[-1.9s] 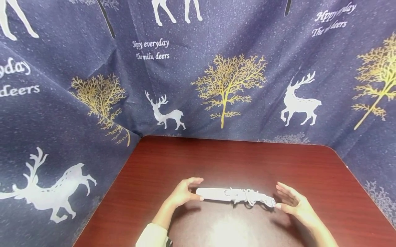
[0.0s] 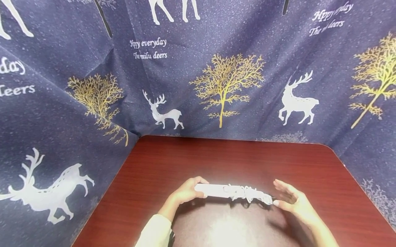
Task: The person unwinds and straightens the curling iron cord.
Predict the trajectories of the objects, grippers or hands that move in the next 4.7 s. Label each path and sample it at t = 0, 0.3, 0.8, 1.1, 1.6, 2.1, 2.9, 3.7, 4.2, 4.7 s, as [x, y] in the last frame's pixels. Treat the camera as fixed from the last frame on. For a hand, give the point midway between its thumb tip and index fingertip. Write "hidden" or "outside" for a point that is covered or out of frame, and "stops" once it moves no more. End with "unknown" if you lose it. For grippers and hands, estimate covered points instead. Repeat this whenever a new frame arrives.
white curling iron with cord: [231, 192] [229, 187] [225, 178] [222, 176] [225, 180] stops
left hand: [206, 192] [203, 187] [196, 182] [193, 181] [195, 181] [197, 182] [200, 179] stops
right hand: [276, 193] [283, 188] [284, 187] [280, 186] [273, 182] [271, 185] [267, 185] [268, 184] [269, 184] [270, 186]

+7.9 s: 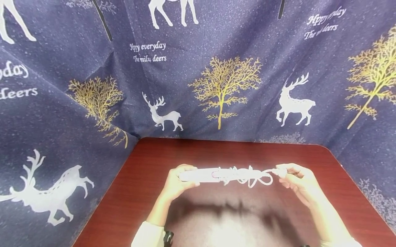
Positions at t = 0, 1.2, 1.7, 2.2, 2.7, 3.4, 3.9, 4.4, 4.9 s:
right hand: [281, 172] [274, 195] [276, 179] [281, 171] [289, 183] [282, 210] [279, 195] [279, 190] [272, 181]

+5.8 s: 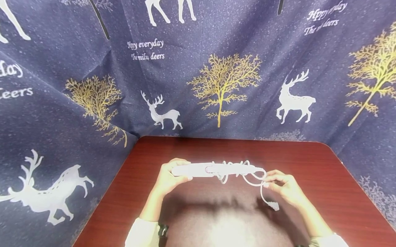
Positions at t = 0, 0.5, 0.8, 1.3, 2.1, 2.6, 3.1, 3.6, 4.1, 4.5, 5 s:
white curling iron with cord: [217, 169] [219, 172] [220, 174] [222, 182] [216, 171] [218, 169] [217, 168] [218, 174] [220, 180] [218, 175] [217, 170]
left hand: [189, 172] [191, 174] [192, 175] [196, 181] [190, 174] [191, 172] [190, 171] [191, 175] [193, 179] [192, 176] [191, 173]
right hand: [264, 185] [273, 177] [275, 173] [273, 158] [283, 187] [276, 200] [274, 192] [276, 174] [279, 159] [280, 168] [278, 194]

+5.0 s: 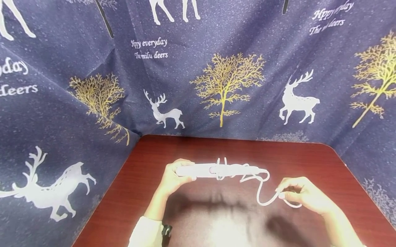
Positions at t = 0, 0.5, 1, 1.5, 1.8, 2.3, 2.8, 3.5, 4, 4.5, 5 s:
right hand: [280, 195] [279, 194] [287, 176] [281, 171] [270, 169] [260, 176] [268, 167] [270, 159] [273, 176] [275, 187] [269, 173]

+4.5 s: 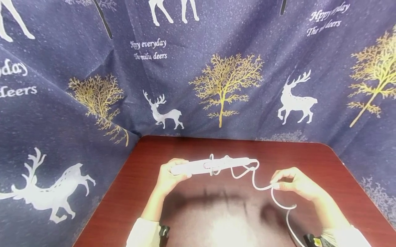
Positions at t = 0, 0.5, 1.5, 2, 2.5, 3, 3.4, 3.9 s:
white curling iron with cord: [213, 165] [215, 167] [215, 167] [216, 167] [218, 171] [217, 171] stops
right hand: [275, 187] [268, 173] [267, 163] [268, 159] [249, 158] [235, 168] [236, 171] [237, 164]

